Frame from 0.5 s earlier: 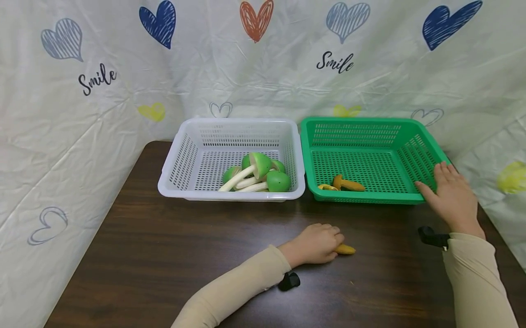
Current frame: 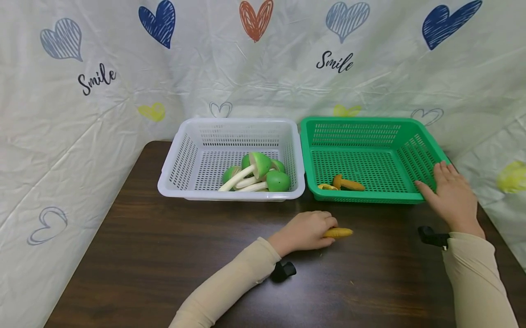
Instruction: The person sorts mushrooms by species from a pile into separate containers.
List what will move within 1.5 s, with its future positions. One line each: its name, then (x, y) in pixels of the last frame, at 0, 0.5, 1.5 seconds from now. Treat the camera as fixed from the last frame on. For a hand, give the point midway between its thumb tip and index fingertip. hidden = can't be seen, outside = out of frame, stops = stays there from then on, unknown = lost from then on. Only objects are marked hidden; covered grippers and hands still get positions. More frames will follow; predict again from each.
orange-brown mushroom: (336, 233) (328, 211) (340, 186)
left hand: (342, 236) (337, 216) (347, 189)

